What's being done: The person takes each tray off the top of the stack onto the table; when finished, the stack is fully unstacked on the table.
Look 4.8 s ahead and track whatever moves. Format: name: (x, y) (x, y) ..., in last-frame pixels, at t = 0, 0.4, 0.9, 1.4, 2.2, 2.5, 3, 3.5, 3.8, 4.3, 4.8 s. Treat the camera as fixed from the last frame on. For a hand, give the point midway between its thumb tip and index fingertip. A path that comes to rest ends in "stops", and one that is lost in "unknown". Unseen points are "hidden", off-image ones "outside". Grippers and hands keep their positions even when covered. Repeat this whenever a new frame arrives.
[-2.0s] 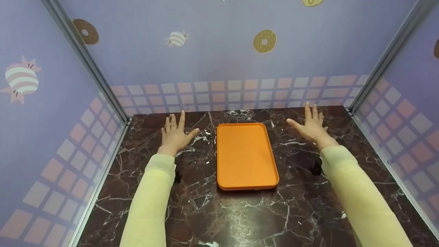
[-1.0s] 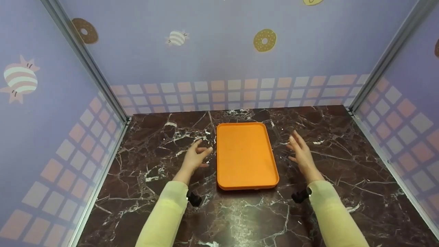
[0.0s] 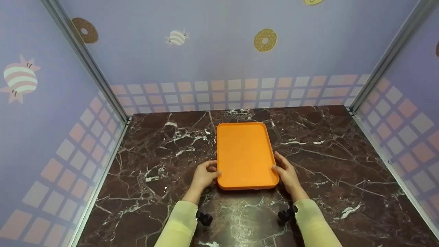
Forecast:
orange plastic tray: (246, 154) (245, 155) (245, 154) (244, 152) (244, 152) (242, 152) (230, 151) (209, 151) (193, 153) (169, 156) (151, 158)
left hand: (217, 164) (217, 165) (215, 163) (215, 160) (216, 163) (213, 164) (201, 165) (178, 167) (161, 168) (136, 172) (118, 173)

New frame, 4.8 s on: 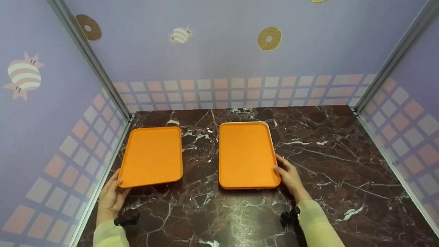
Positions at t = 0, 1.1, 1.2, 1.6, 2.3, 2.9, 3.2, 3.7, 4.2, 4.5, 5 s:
orange plastic tray: (153, 156) (136, 157) stops
left hand: (120, 170) (101, 182) (101, 183) (99, 183) (100, 184) (99, 184) (102, 178) (141, 158) (185, 162) (202, 167) (216, 172)

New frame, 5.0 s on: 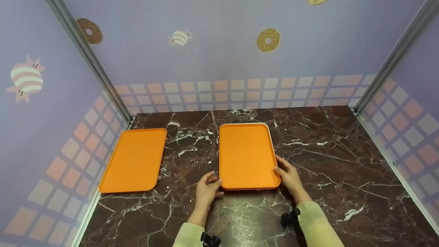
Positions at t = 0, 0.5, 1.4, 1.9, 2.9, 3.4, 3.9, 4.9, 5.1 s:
orange plastic tray: (247, 155) (247, 156) (243, 157) (242, 157) (234, 157) (215, 151) (196, 152) (190, 153) (190, 154)
left hand: (216, 173) (219, 175) (211, 171) (212, 173) (200, 172) (184, 169) (166, 171) (157, 172) (156, 174)

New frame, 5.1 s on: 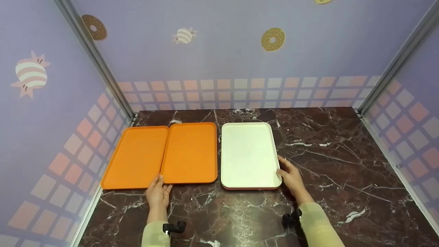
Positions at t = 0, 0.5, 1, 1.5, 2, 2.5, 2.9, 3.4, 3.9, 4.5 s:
left hand: (157, 171) (155, 173) (153, 172) (164, 165) (192, 160) (217, 170) (225, 172) (223, 173) stops

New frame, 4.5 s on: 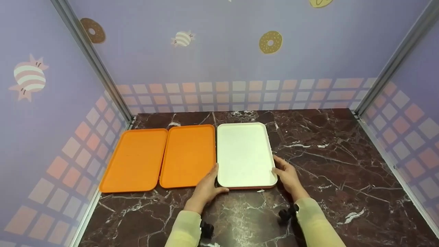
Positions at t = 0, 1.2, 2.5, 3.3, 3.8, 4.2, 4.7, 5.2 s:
white plastic tray: (244, 154) (244, 154) (246, 153) (255, 152) (259, 152) (266, 150) (281, 149) (296, 148)
right hand: (270, 160) (270, 159) (274, 162) (281, 159) (286, 159) (293, 158) (309, 157) (325, 157)

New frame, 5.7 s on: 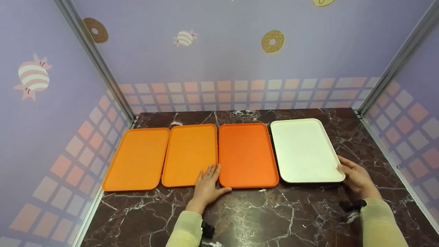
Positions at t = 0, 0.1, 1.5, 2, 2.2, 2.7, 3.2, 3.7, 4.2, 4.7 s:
right hand: (334, 158) (333, 157) (328, 158) (328, 160) (328, 159) (329, 158) (331, 155) (325, 151) (313, 151) (296, 153)

